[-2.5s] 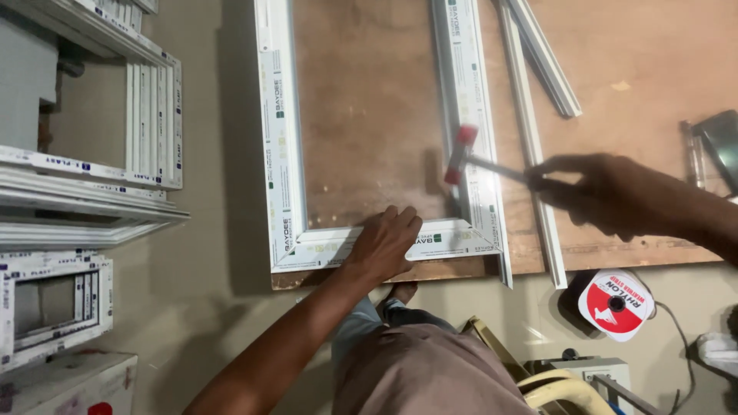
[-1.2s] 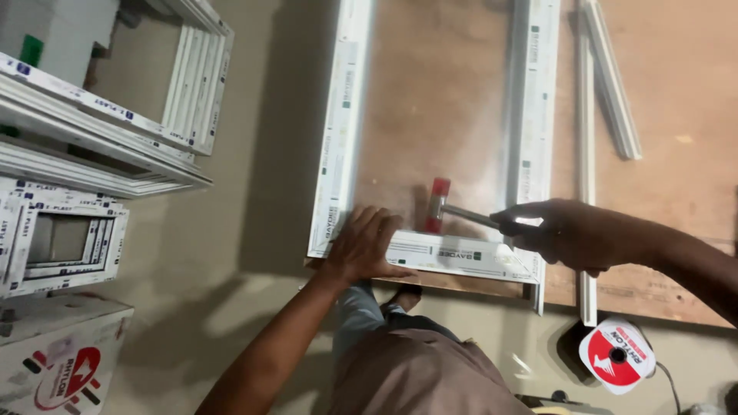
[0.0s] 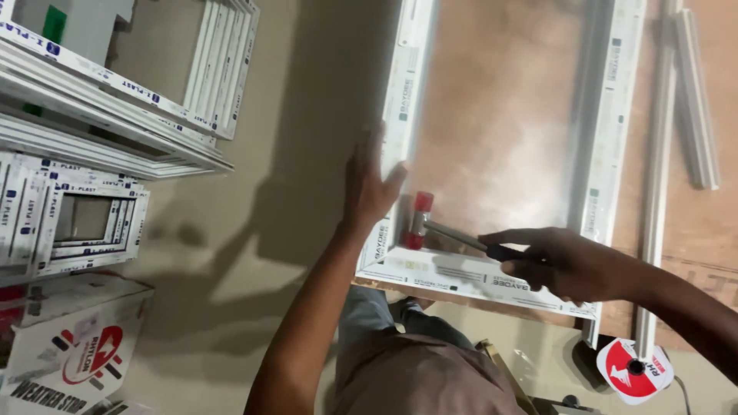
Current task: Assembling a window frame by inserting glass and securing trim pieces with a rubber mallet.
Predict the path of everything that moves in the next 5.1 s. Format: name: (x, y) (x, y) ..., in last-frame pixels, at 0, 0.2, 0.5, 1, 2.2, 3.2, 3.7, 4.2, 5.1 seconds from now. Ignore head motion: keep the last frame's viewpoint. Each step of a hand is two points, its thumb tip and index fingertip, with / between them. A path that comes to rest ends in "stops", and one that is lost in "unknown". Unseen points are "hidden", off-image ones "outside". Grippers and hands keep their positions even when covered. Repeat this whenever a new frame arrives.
red-tipped rubber mallet: (473, 242) (471, 212) (455, 149) (521, 138) (701, 37) outside outside outside outside
short white trim strip: (698, 100) (698, 100) (698, 100) (698, 100) (715, 43) outside outside stops
left hand: (402, 164)/(380, 122) (397, 171)/(397, 134) (400, 193)/(415, 157) (375, 221)/(403, 193) outside outside outside outside outside
right hand: (499, 266)/(480, 236) (489, 246)/(491, 213) (428, 189)/(456, 177) (487, 144)/(498, 142) (660, 29)/(676, 54) outside outside outside outside

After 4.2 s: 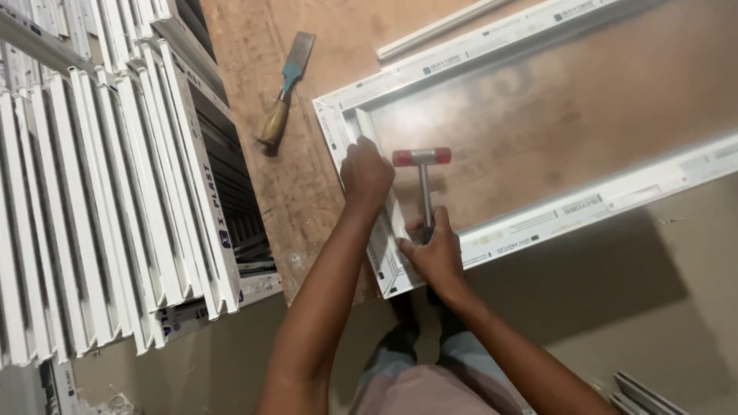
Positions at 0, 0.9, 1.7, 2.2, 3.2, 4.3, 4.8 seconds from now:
red-tipped rubber mallet: (428, 210) (445, 220) (474, 293) (471, 287) (436, 207) (460, 135) outside
left hand: (380, 156)/(370, 152) (403, 211)/(339, 175) (402, 209)/(338, 176) (403, 209)/(339, 176) (370, 195)/(352, 161) (373, 205)/(354, 157) (482, 168)/(435, 108)
right hand: (398, 240)/(421, 225) (425, 234)/(436, 227) (469, 304)/(462, 270) (466, 299)/(460, 265) (430, 218)/(426, 189) (449, 152)/(452, 112) (539, 11)/outside

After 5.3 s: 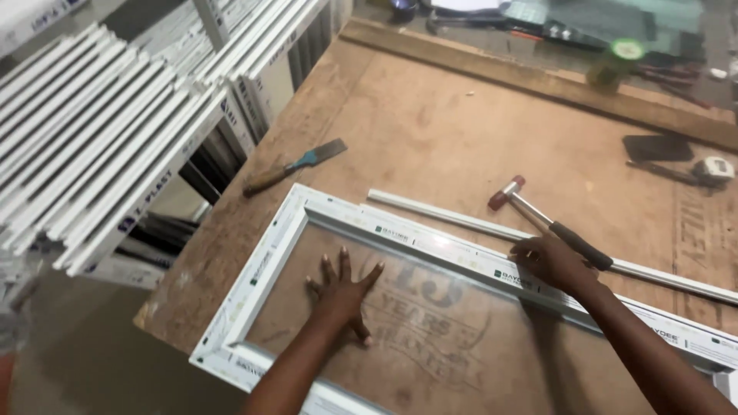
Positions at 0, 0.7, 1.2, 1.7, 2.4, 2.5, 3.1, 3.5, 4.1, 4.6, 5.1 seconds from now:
long white trim strip: hidden (536, 270) (536, 270) (543, 276) (551, 269) (552, 267) (466, 278) (428, 357) (411, 401) (415, 406) (434, 410)
long white trim strip: (565, 250) (568, 254) (551, 248) (503, 215) stops
left hand: (365, 348)/(379, 266) (362, 347)/(380, 264) (364, 348)/(380, 265) (364, 344)/(378, 263) (367, 348)/(378, 265) (370, 346)/(380, 263) (380, 264)/(360, 242) (279, 290)/(279, 296) (214, 299)/(170, 314) (227, 317)/(178, 319) (285, 283)/(250, 274)
right hand: (516, 260)/(518, 247) (516, 257)/(519, 250) (519, 249)/(523, 241) (505, 255)/(501, 242) (503, 242)/(505, 234) (502, 238)/(507, 232) (440, 276)/(426, 252) (498, 379)/(487, 348) outside/(465, 397) outside/(465, 401) outside

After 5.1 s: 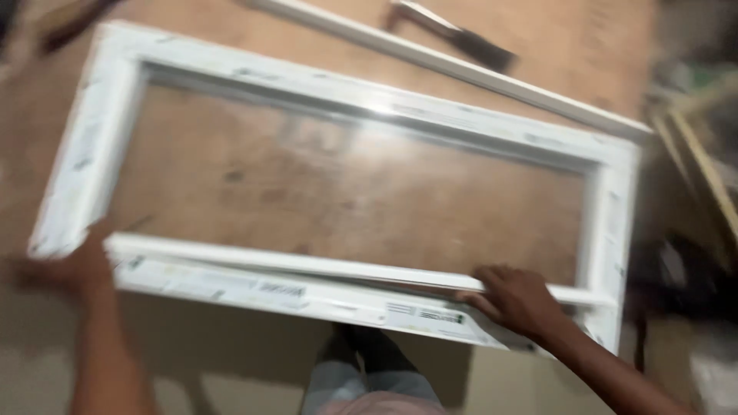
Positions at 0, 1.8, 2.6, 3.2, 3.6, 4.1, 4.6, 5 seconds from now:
red-tipped rubber mallet: (450, 35) (450, 35) (443, 18) (548, 46) (641, 304) (691, 342) (698, 322) (709, 320)
long white trim strip: (363, 273) (353, 277) (340, 267) (348, 263) (305, 261) (326, 279) (348, 291) (352, 290)
right hand: (464, 298)/(477, 277) (458, 300)/(489, 301) (463, 49)/(466, 34) (531, 87)/(545, 62) (620, 302)/(606, 266) (646, 332)/(620, 300) (656, 319)/(627, 288) (665, 321)/(635, 283)

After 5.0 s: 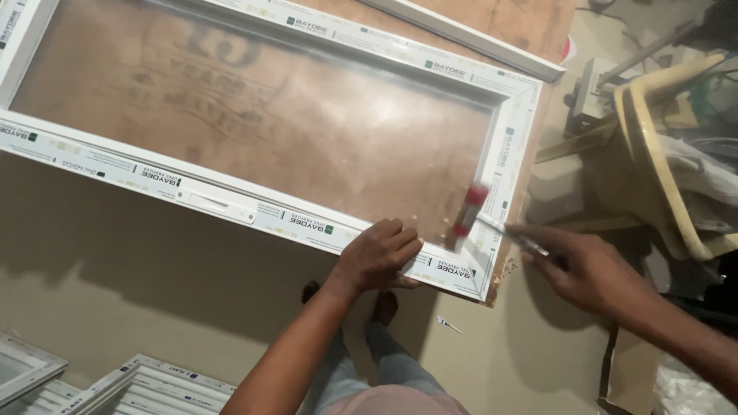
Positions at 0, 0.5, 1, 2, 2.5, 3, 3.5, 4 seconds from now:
red-tipped rubber mallet: (525, 240) (530, 302) (539, 303) (411, 232) (92, 132) outside outside outside
long white trim strip: (231, 182) (227, 178) (225, 177) (242, 200) (295, 188) (278, 175) (278, 168) (282, 172)
left hand: (413, 287)/(409, 251) (410, 285)/(412, 244) (410, 286)/(410, 244) (147, 181)/(75, 195) (72, 112)/outside (37, 109)/outside (55, 112)/outside (49, 114)/outside
right hand: (527, 263)/(510, 225) (532, 315)/(515, 282) (528, 310)/(522, 290) (428, 234)/(426, 211) (150, 142)/(162, 110) (35, 91)/(49, 63) (49, 72)/(59, 45) (51, 72)/(63, 50)

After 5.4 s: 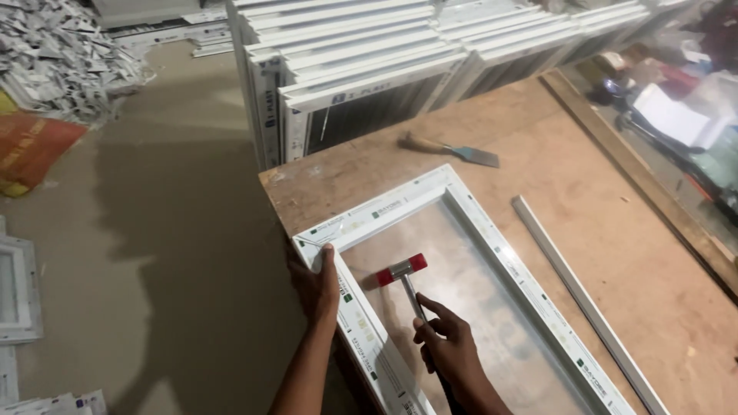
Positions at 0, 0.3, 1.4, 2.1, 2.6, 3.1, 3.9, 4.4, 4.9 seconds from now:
red-tipped rubber mallet: (423, 322) (426, 319) (436, 337) (488, 405) outside outside outside outside outside
left hand: (330, 248)/(283, 253) (334, 251)/(288, 244) (348, 249)/(307, 242) (351, 247)/(303, 249) (423, 366)/(373, 362) outside outside outside outside
right hand: (415, 321)/(418, 296) (419, 318)/(420, 292) (438, 340)/(438, 312) (483, 407)/(474, 375) outside outside outside outside outside

